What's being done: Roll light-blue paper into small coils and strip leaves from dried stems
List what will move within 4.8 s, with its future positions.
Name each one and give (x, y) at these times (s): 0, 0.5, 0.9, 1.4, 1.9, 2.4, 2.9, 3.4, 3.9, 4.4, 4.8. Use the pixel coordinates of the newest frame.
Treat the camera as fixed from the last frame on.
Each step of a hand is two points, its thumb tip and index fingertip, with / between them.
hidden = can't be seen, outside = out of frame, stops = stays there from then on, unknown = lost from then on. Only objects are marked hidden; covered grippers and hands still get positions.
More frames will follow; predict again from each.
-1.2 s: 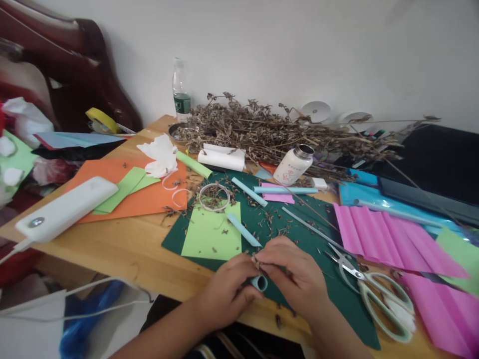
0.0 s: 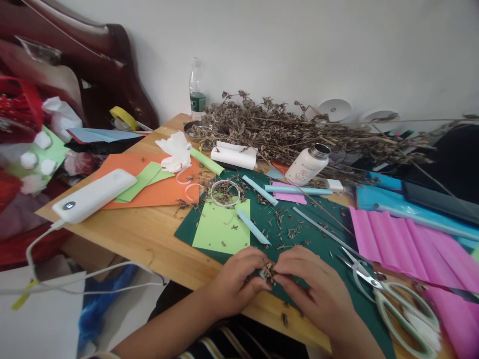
light-blue rolled paper tube: (264, 274) (263, 274) (264, 278) (267, 287) (271, 284) (262, 276) (262, 273) (257, 271) (259, 262) (265, 278) (267, 280)
left hand: (272, 287)/(273, 279) (268, 283)/(273, 264) (263, 282)/(271, 270) (273, 302)/(277, 277) (264, 287)/(277, 276) (262, 280)/(268, 277) (258, 276)/(262, 275) (256, 279)/(257, 275) (250, 269)/(254, 272) (262, 278)/(266, 285) (265, 277)/(263, 285)
right hand: (281, 275)/(275, 274) (279, 284)/(274, 282) (276, 283)/(270, 282) (275, 280)/(282, 285) (278, 291)/(272, 285) (269, 289)/(267, 284) (265, 282)/(266, 273) (265, 320)/(260, 284) (252, 272)/(249, 260) (260, 281)/(254, 274) (263, 282)/(256, 271)

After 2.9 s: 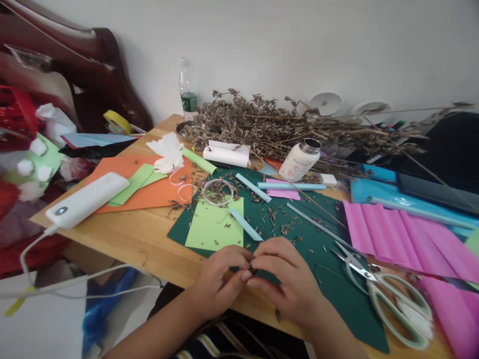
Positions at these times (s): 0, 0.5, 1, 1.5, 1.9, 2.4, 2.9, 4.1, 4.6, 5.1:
light-blue rolled paper tube: (249, 270) (245, 268) (248, 260) (253, 275) (255, 277) (255, 278) (263, 261) (272, 248) stops
left hand: (246, 273)/(249, 272) (244, 276)/(245, 272) (238, 266)/(242, 270) (249, 275)/(253, 282) (251, 274)/(250, 281) (235, 283)/(240, 292) (265, 263)/(251, 269) (278, 252)/(270, 251) (274, 245)/(272, 252) (271, 249)/(267, 251)
right hand: (252, 278)/(253, 270) (250, 316)/(247, 280) (242, 269)/(239, 257) (249, 278)/(243, 272) (252, 278)/(245, 269) (257, 280)/(249, 271) (265, 258)/(260, 254) (266, 253)/(259, 245) (267, 253)/(257, 239) (266, 258)/(259, 246)

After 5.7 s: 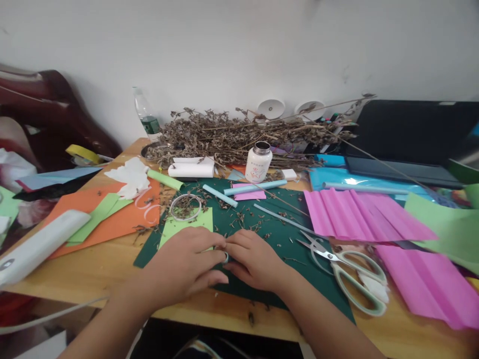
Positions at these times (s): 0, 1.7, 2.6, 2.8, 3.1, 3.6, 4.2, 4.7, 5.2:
light-blue rolled paper tube: (225, 257) (215, 255) (202, 244) (214, 232) (238, 215) (238, 224) (219, 210) (234, 222) (221, 214)
clump of dried leafy sprigs: hidden hidden (242, 244) (244, 244) (250, 237) (255, 232) stops
left hand: (224, 273)/(223, 262) (219, 263)/(229, 262) (211, 246)/(210, 245) (228, 234)/(226, 232) (249, 221)/(245, 225) (248, 229)/(247, 231) (231, 215)/(230, 217) (247, 226)/(244, 231) (228, 217)/(222, 219)
right hand: (225, 266)/(219, 253) (263, 183)/(264, 176) (245, 242)/(240, 239) (247, 241)/(240, 241) (256, 235)/(250, 232) (258, 229)/(256, 224) (260, 228)/(258, 220) (258, 232)/(256, 221) (258, 229)/(253, 222)

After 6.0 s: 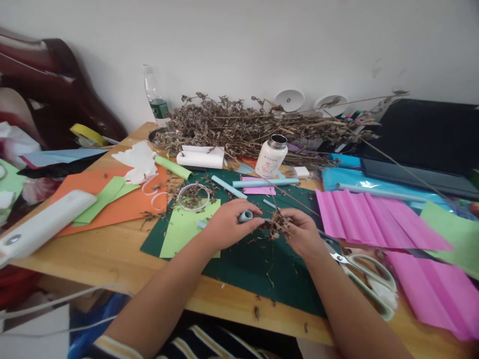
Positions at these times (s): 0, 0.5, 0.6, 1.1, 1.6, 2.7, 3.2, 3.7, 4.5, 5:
light-blue rolled paper tube: (245, 216) (246, 216) (241, 211) (244, 213) (228, 200) (251, 222) (211, 197) (201, 185) (260, 245) (263, 247)
clump of dried leafy sprigs: (275, 224) (271, 228) (270, 228) (265, 234) (265, 224) (267, 236) (264, 238) (264, 238) hidden hidden
left hand: (261, 220)/(261, 216) (259, 222)/(261, 225) (256, 217)/(256, 220) (263, 220)/(256, 221) (244, 197)/(240, 206) (266, 222)/(257, 230) (231, 193)/(229, 205) (211, 182)/(206, 170) (282, 252)/(271, 256) (280, 255)/(280, 255)
right hand: (282, 225)/(280, 215) (277, 228)/(275, 219) (278, 228)/(275, 219) (264, 230)/(260, 224) (273, 220)/(269, 214) (263, 231)/(260, 220) (283, 214)/(280, 220) (290, 204)/(284, 201) (294, 214)/(288, 199) (278, 241)/(259, 232)

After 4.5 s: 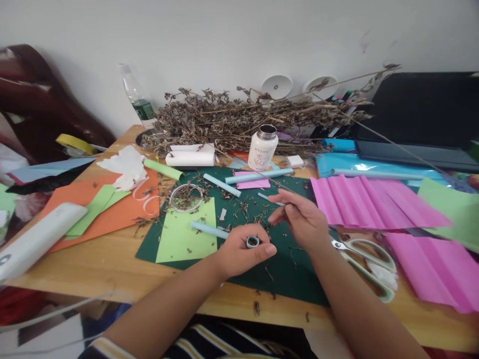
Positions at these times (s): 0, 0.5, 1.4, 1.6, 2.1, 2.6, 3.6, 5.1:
light-blue rolled paper tube: (252, 242) (257, 243) (257, 242) (257, 243) (260, 245) (264, 254) (250, 236) (235, 219)
left hand: (275, 247)/(265, 252) (274, 250)/(275, 250) (273, 253)/(264, 250) (272, 252)/(267, 251) (271, 254)/(264, 255) (278, 263)/(274, 262) (269, 242)/(256, 248) (253, 218)/(245, 226)
right hand: (286, 206)/(278, 192) (268, 237)/(249, 229) (260, 245)/(258, 245) (265, 242)/(255, 244) (267, 240)/(260, 241) (269, 256)/(260, 255) (293, 192)/(283, 195) (269, 222)/(267, 224)

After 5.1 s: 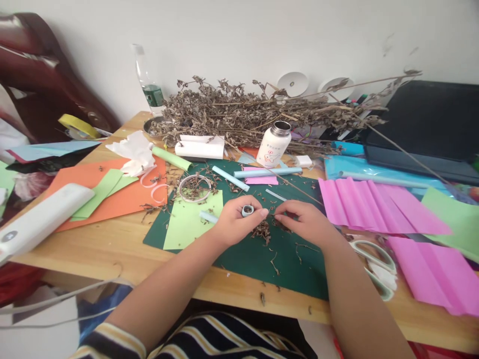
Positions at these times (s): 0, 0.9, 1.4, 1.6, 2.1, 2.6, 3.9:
light-blue rolled paper tube: (248, 210) (260, 219) (255, 216) (258, 218) (251, 209) (244, 202) (250, 208)
left hand: (267, 210)/(258, 218) (281, 225)/(272, 223) (277, 219)/(267, 225) (279, 222)/(268, 226) (273, 210)/(263, 217) (265, 202)/(257, 209) (267, 208)/(264, 212)
right hand: (278, 216)/(276, 219) (279, 213)/(275, 212) (281, 215)/(274, 212) (280, 216)/(275, 220) (280, 216)/(277, 221) (287, 208)/(283, 214) (272, 212)/(269, 214)

